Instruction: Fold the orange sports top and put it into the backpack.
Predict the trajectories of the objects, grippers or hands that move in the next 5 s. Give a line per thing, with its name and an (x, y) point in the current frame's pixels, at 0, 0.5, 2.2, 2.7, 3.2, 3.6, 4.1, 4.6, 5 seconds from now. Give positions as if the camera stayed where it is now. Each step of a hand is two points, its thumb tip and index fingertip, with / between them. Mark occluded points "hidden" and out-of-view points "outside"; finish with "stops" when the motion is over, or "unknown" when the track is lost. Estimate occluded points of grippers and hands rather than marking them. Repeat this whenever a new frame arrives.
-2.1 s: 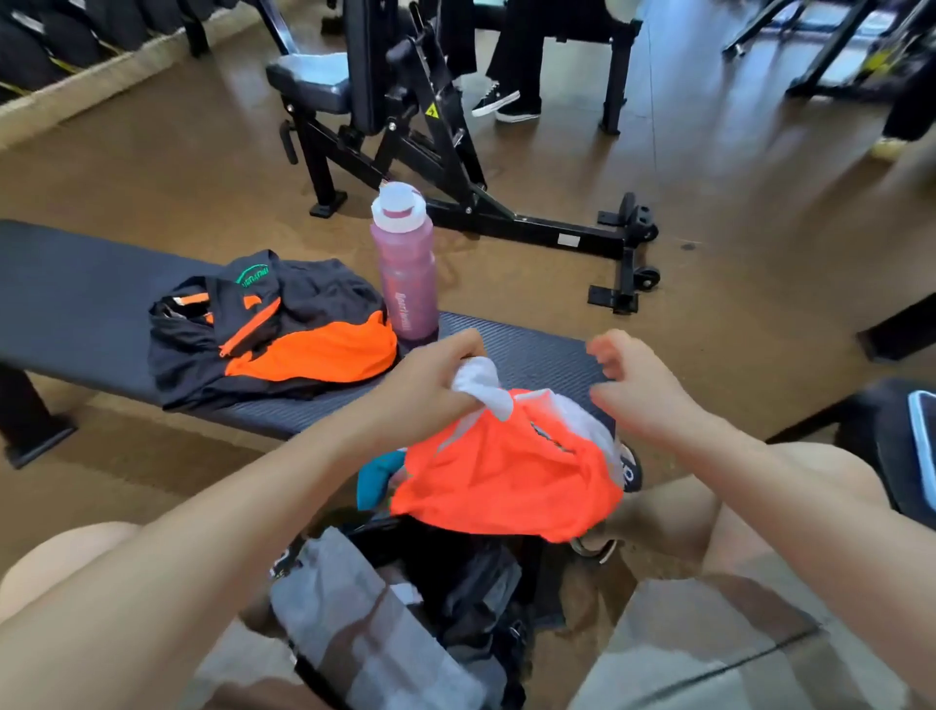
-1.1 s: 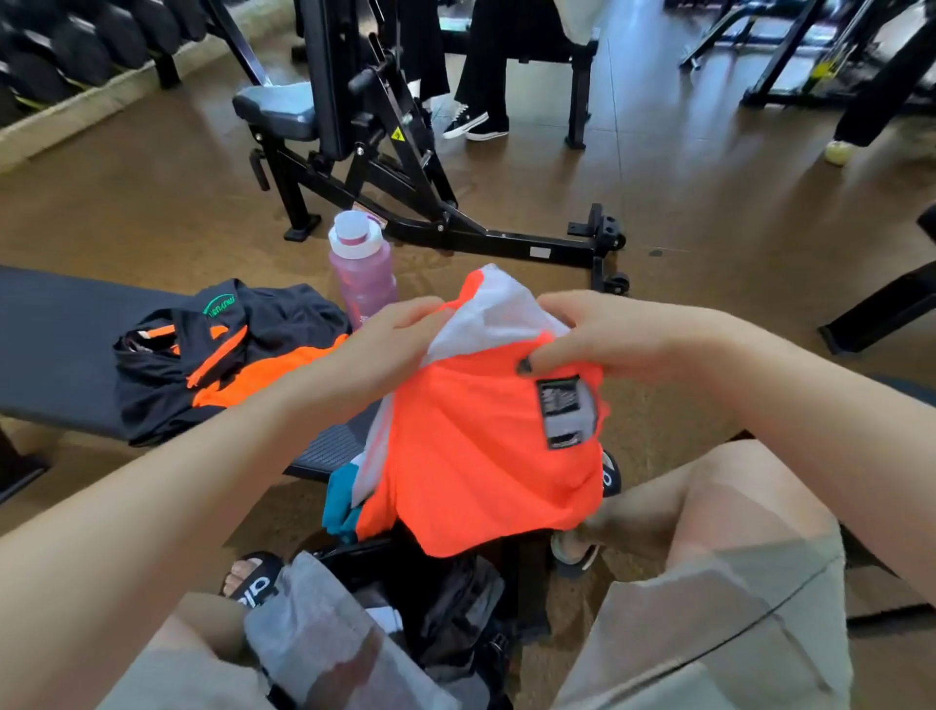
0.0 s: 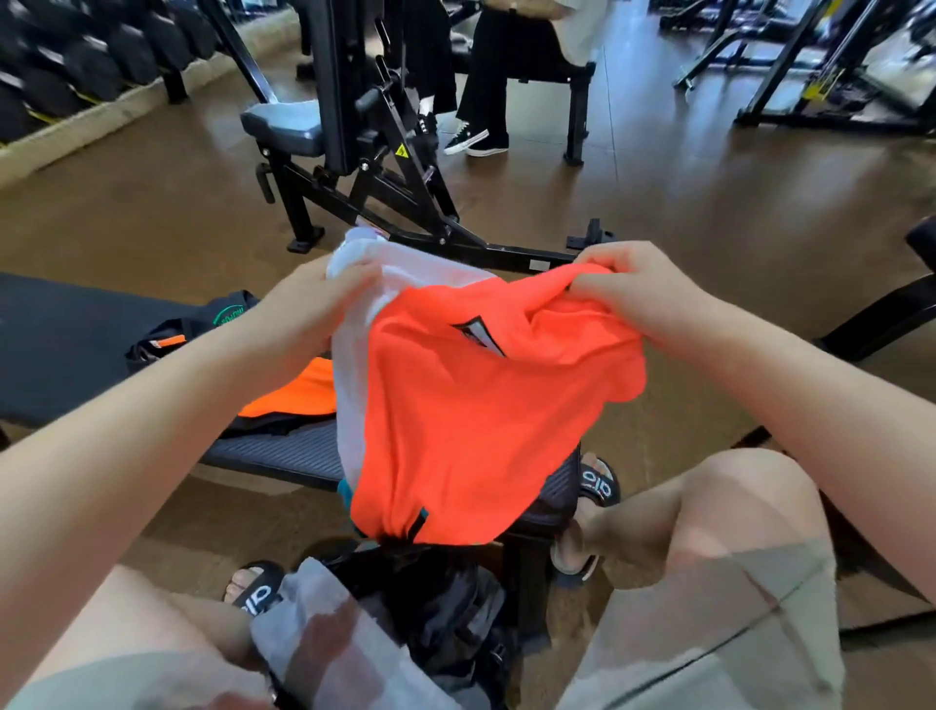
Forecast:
orange sports top with teal sleeves: (471, 388) (466, 372) (531, 276) (524, 344) (517, 418) (497, 457) (492, 489) (491, 478) (479, 480)
right hand: (569, 293)/(570, 299) (532, 288)/(589, 296) (644, 218)/(657, 222) unknown

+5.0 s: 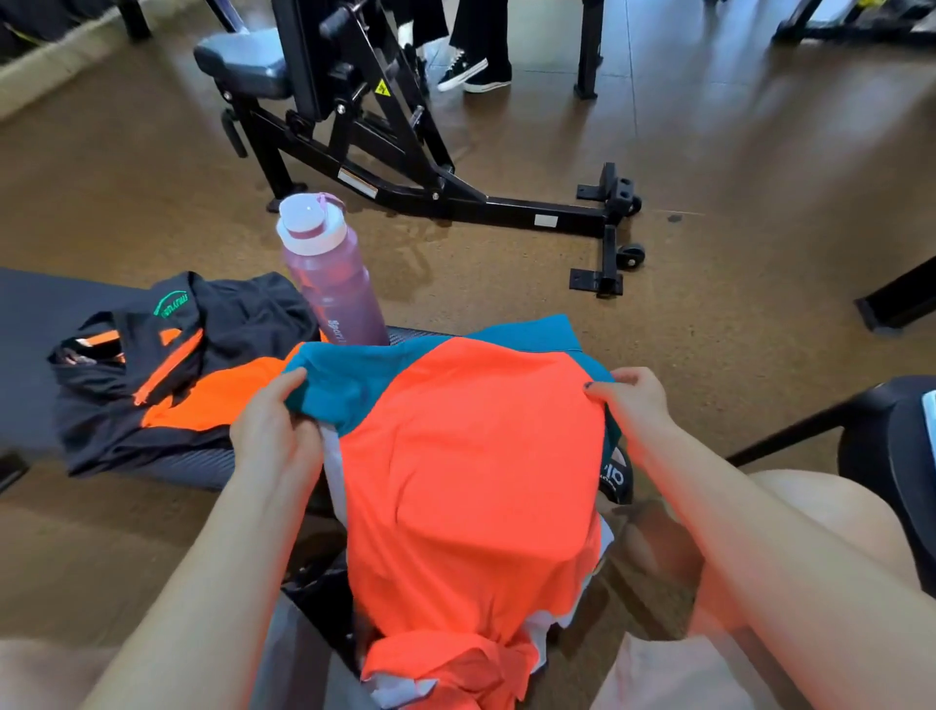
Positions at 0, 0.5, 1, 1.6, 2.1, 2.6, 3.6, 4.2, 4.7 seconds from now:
orange sports top with teal sleeves: (471, 498) (450, 499) (481, 513) (483, 508) (470, 515) (471, 523) (463, 496) (459, 471) (466, 421)
left hand: (312, 371)/(311, 363) (202, 374)/(178, 362) (449, 489)/(463, 425) (436, 469)/(413, 403) (437, 451)/(416, 399) (488, 502)/(453, 473) (404, 365)/(369, 391) (354, 304)/(378, 289) (321, 240)/(352, 215)
right hand: (584, 389)/(605, 377) (556, 361)/(555, 353) (566, 382)/(591, 357) (623, 459)/(621, 440) (513, 418)/(522, 400) (517, 488)/(520, 445) (540, 401)/(556, 353) (562, 346)/(540, 308) (574, 253)/(554, 205)

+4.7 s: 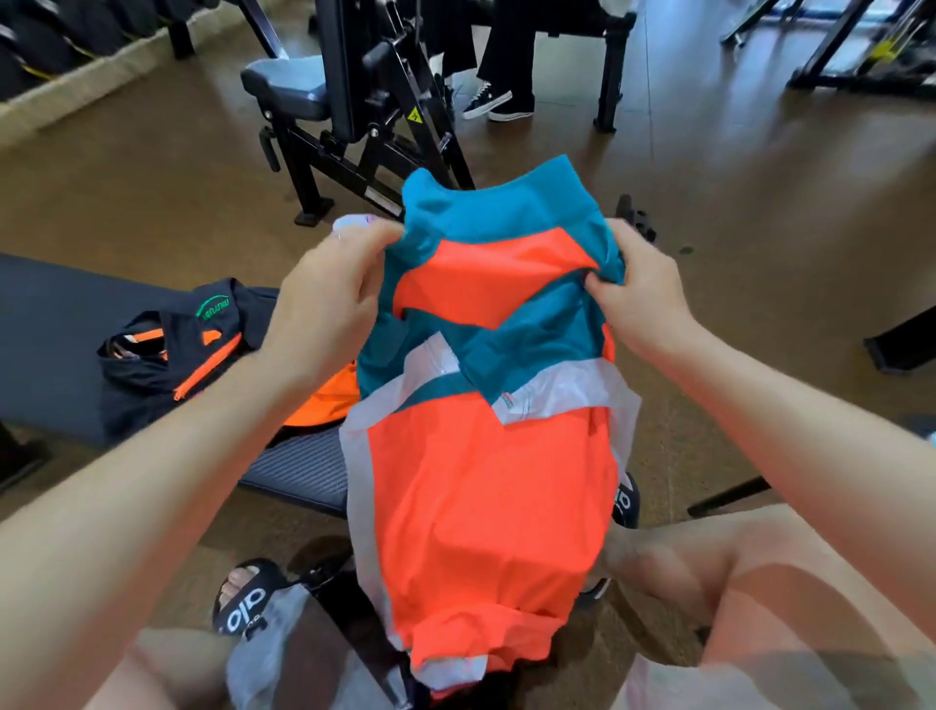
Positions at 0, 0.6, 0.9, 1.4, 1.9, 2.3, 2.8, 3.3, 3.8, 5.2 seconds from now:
orange sports top with teal sleeves: (490, 432) (487, 521) (492, 520) (490, 514) (468, 475) (461, 455) (440, 393) (460, 479) (463, 479) (406, 484)
left hand: (372, 257)/(399, 237) (361, 511)/(385, 519) (383, 493)/(393, 451) (405, 460)/(370, 444) (343, 378)/(320, 370) (323, 340)/(306, 332) (271, 260)/(247, 253) (319, 544)/(327, 546) (314, 545)/(289, 509) unknown
right hand: (598, 281)/(582, 236) (613, 496)/(552, 447) (622, 494)/(559, 442) (587, 444)/(589, 393) (559, 335)/(563, 333) (560, 277)/(559, 275) (562, 221)/(559, 210) (597, 477)/(595, 474) (594, 498)/(586, 474) (330, 522)/(327, 480)

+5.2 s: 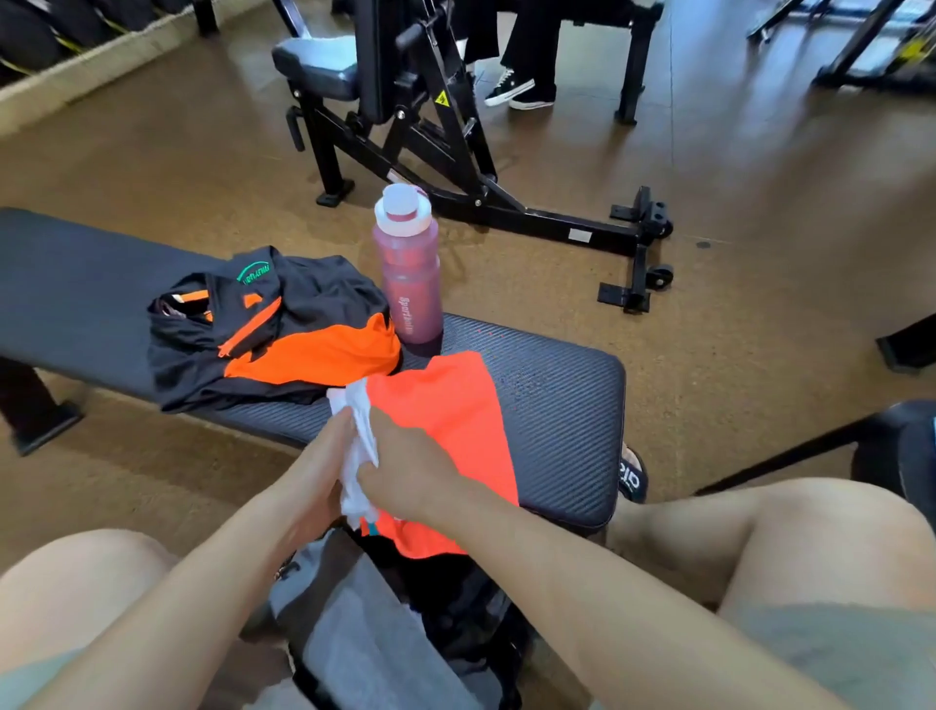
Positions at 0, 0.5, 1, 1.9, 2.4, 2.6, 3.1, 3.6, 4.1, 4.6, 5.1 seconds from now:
orange sports top with teal sleeves: (439, 439) (436, 453) (492, 424) (481, 429) (486, 434) (485, 435) (461, 446) (465, 487) (358, 579) (359, 607) (424, 650)
right hand: (369, 469)/(366, 433) (476, 413)/(503, 379) (521, 391)/(551, 368) (482, 422)/(490, 378) (515, 421)/(542, 406) (510, 423)/(526, 395) (434, 386)/(441, 376) (462, 481)/(451, 444) (395, 625)/(378, 601) (387, 630)/(371, 581) (364, 590)/(362, 563)

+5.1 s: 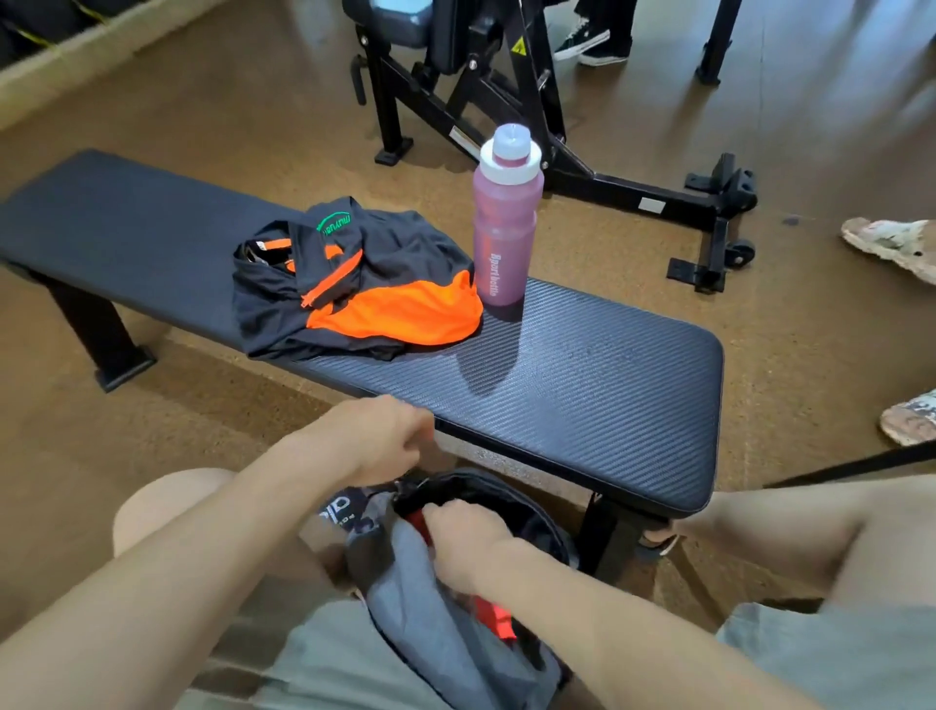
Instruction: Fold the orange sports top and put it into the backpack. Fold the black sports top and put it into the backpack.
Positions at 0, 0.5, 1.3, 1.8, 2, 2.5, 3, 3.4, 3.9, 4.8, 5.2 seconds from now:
orange sports top with teal sleeves: (490, 612) (471, 575) stops
black sports top with orange panels: (354, 283) (354, 283) (357, 318) (379, 334) (382, 339) (462, 424) (583, 418) (601, 394) (612, 359) (672, 420) (669, 442)
pink water bottle: (506, 220) (506, 220) (494, 214) (514, 195) stops
left hand: (409, 444)/(425, 432) (410, 361)/(396, 319) (444, 403)/(413, 395) (474, 403)/(437, 393) (488, 432)/(446, 423) (430, 428)/(417, 416) (529, 342)/(549, 360) (591, 218)/(593, 244) (645, 172)/(642, 205) (648, 360)/(627, 393) (720, 316)/(697, 331)
right hand: (442, 548)/(437, 522) (461, 359)/(435, 295) (476, 282)/(514, 243) (485, 327)/(518, 276) (474, 333)/(504, 300) (504, 404)/(456, 388) (675, 294)/(659, 294) (670, 370)/(685, 304) (587, 470)/(566, 448) (747, 328)/(791, 325) (743, 394)/(720, 344)

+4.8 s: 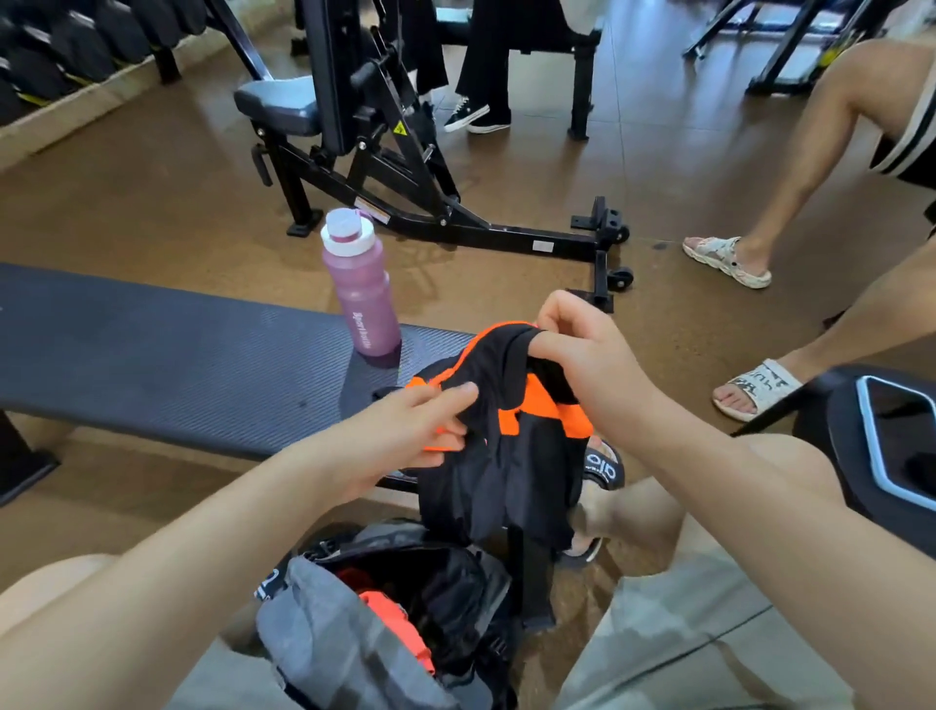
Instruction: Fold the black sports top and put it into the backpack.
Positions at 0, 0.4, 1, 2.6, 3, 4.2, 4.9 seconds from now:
black sports top with orange panels: (500, 432) (484, 449) (466, 396) (523, 383) (494, 387) (480, 428) (488, 454)
left hand: (473, 386)/(471, 416) (497, 345)/(479, 358) (389, 336)/(375, 334) (382, 280)/(372, 241) (337, 305)/(363, 309) (374, 270)/(387, 240) (407, 347)/(418, 332)
right hand: (529, 350)/(555, 343) (540, 401)/(519, 365) (536, 273)/(555, 271) (587, 326)/(591, 312) (570, 278)/(542, 234) (615, 170)/(605, 168) (542, 320)/(546, 327)

